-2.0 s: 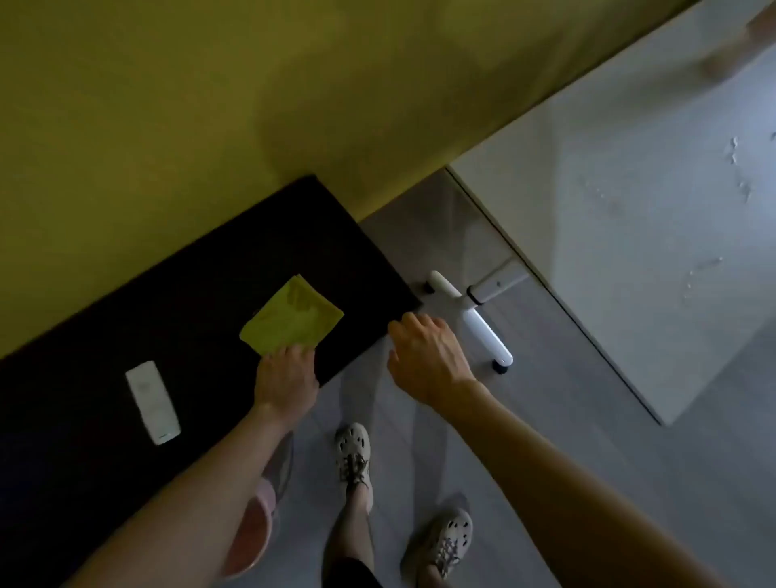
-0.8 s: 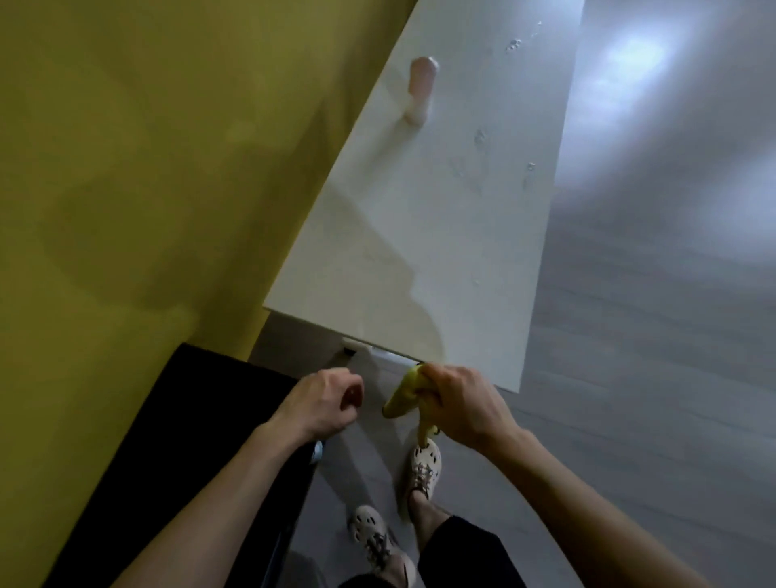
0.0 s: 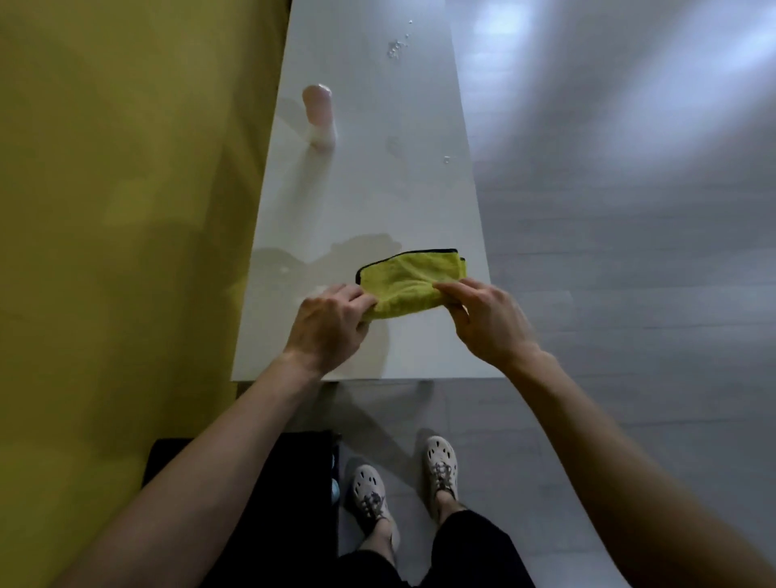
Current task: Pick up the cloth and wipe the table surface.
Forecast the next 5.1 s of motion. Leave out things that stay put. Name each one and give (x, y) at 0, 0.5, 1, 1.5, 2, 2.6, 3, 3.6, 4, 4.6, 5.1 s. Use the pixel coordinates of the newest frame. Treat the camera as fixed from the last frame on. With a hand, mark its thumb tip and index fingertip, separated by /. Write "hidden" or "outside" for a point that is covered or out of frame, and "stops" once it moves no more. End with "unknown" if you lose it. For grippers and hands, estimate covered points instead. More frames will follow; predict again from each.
yellow cloth with black trim: (410, 282) (413, 331) (453, 301) (436, 320) (433, 305) (418, 330) (435, 317) (358, 268) (306, 271) (259, 342) (308, 335)
left hand: (365, 317)/(368, 305) (332, 368)/(276, 307) (327, 377)/(279, 311) (329, 378)/(281, 311) (329, 372)/(279, 309) (332, 378)/(280, 311) (330, 377)/(278, 311) (293, 369)/(259, 313) (291, 371)/(238, 347) (271, 430)/(260, 396) (223, 423)/(217, 390)
right hand: (448, 298)/(436, 284) (374, 330)/(401, 292) (422, 307)/(450, 275) (408, 331)/(421, 294) (419, 325)/(407, 283) (386, 350)/(393, 303) (412, 324)/(413, 282) (335, 275)/(326, 244) (282, 282)/(271, 252) (238, 367)/(225, 345) (287, 356)/(285, 326)

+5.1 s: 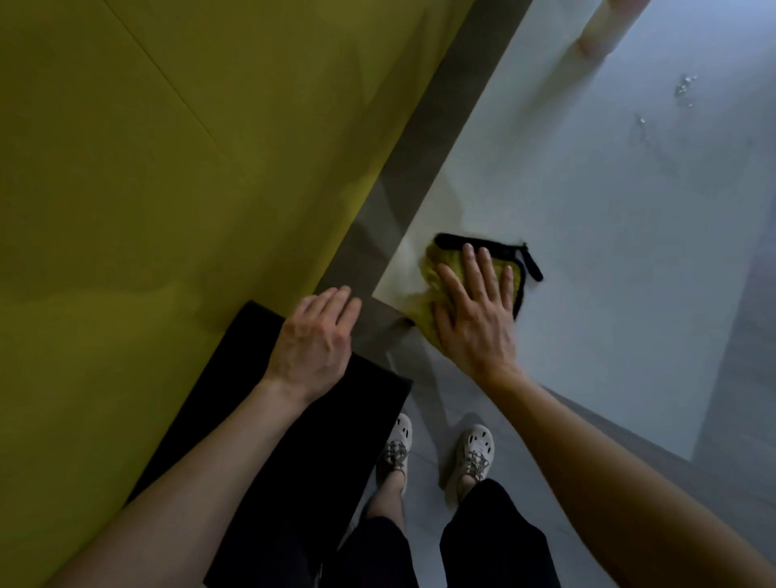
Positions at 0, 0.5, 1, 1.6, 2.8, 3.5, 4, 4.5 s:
yellow cloth with black trim: (473, 289) (535, 324) (580, 358) (657, 402) (694, 225) (582, 239) (515, 230) (545, 124)
left hand: (341, 335)/(348, 298) (384, 331)/(395, 282) (419, 353)/(426, 296) (567, 345)/(558, 277) (565, 380)/(554, 269) (554, 336)/(514, 258) (479, 297)/(438, 182) (481, 295)/(436, 183)
right hand: (439, 300)/(447, 263) (493, 329)/(510, 291) (539, 360)/(560, 323) (621, 390)/(654, 360) (651, 218)/(666, 183) (539, 254)/(547, 217) (492, 251)/(482, 213) (511, 112)/(522, 78)

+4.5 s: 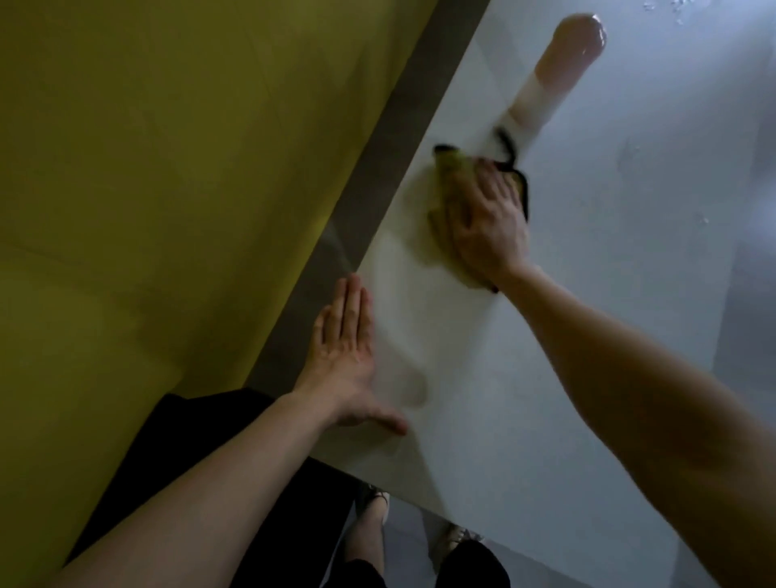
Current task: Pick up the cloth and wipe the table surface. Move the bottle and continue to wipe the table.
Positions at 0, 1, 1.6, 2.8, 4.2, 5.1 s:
yellow cloth with black trim: (481, 212) (544, 281) (538, 281) (497, 225) (486, 201) (579, 255)
pink and white bottle: (559, 70) (559, 70) (518, 110) (420, 425) stops
left hand: (416, 424)/(359, 285) (502, 209)/(467, 161) (539, 139)/(506, 77) (411, 268)/(379, 224) (415, 277)/(411, 235) (467, 259)/(455, 223)
right hand: (442, 201)/(453, 159) (504, 285)/(526, 241) (501, 286)/(519, 244) (469, 231)/(483, 180) (455, 217)/(456, 191) (559, 253)/(572, 219)

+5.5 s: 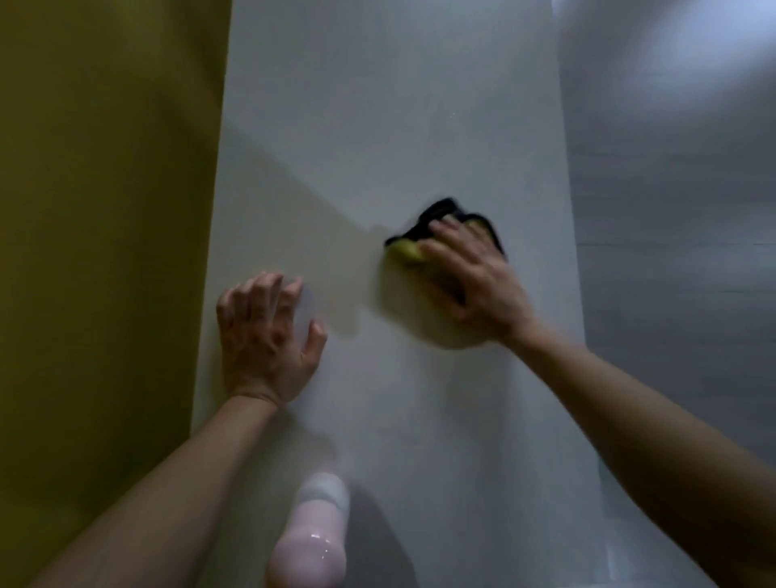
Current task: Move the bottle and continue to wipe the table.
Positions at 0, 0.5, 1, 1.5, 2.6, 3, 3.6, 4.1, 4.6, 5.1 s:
yellow cloth with black trim: (446, 264) (527, 272) (522, 250) (535, 169) (465, 144) (434, 205) (433, 229) (460, 352) (494, 329) (476, 211)
left hand: (314, 315)/(290, 281) (314, 316)/(290, 281) (312, 319)/(296, 285) (391, 264)/(395, 219) (389, 266)/(388, 225) (394, 266)/(383, 236) (379, 308)/(376, 258) (477, 334)/(451, 323) (432, 349)/(418, 337) (438, 317)/(419, 295)
right hand: (428, 273)/(428, 234) (489, 270)/(512, 236) (487, 238)/(508, 206) (505, 155)/(525, 128) (429, 151)/(441, 113) (423, 254)/(449, 224) (459, 273)/(466, 269) (496, 360)/(505, 316) (555, 285)/(533, 281) (512, 239)/(504, 231)

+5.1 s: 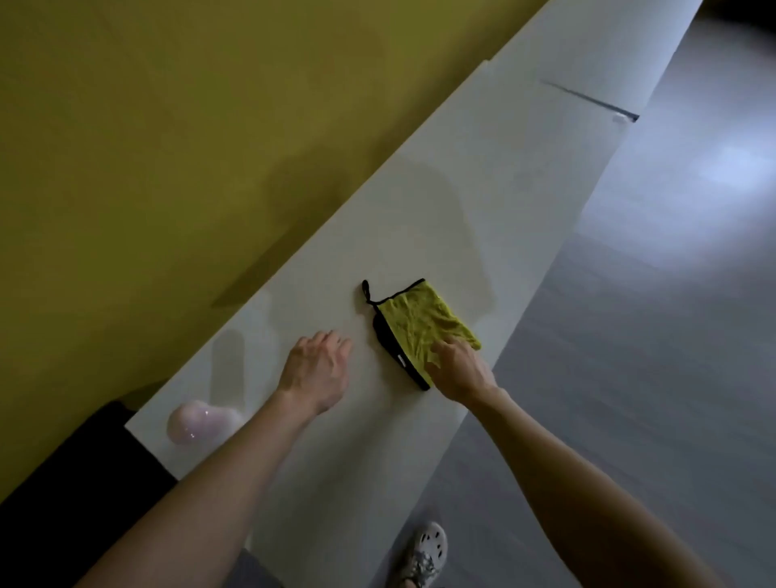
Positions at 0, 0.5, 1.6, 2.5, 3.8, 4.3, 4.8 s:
yellow cloth with black trim: (420, 331) (421, 329) (392, 256) (359, 230) (453, 236) (505, 238) (527, 211)
left hand: (346, 366)/(348, 350) (371, 313)/(366, 292) (391, 301)/(336, 255) (389, 300)/(338, 251) (390, 299)/(344, 248) (422, 271)/(398, 224) (468, 242)/(426, 189)
right hand: (431, 360)/(434, 355) (392, 353)/(394, 307) (380, 279)/(356, 254) (350, 248)/(327, 232) (440, 246)/(429, 214) (487, 248)/(486, 215) (513, 220)/(506, 192)

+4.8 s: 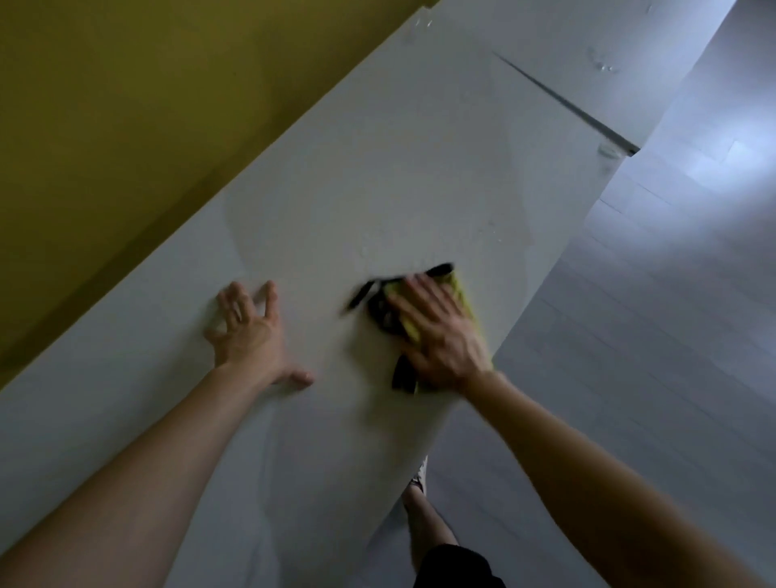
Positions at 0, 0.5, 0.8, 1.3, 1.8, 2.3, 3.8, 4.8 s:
yellow cloth with black trim: (427, 325) (379, 341) (395, 188) (380, 187) (330, 291) (320, 239) (318, 156) (341, 192)
left hand: (321, 376)/(264, 273) (322, 372)/(261, 268) (327, 369)/(264, 265) (324, 367)/(262, 264) (307, 368)/(254, 273) (238, 368)/(163, 267) (236, 360)/(140, 269) (238, 363)/(142, 271)
right hand: (404, 335)/(399, 287) (361, 365)/(328, 331) (357, 198)/(358, 157) (337, 188)/(348, 148) (294, 333)/(297, 263) (274, 269)/(300, 203) (282, 152)/(285, 116) (303, 188)/(313, 152)

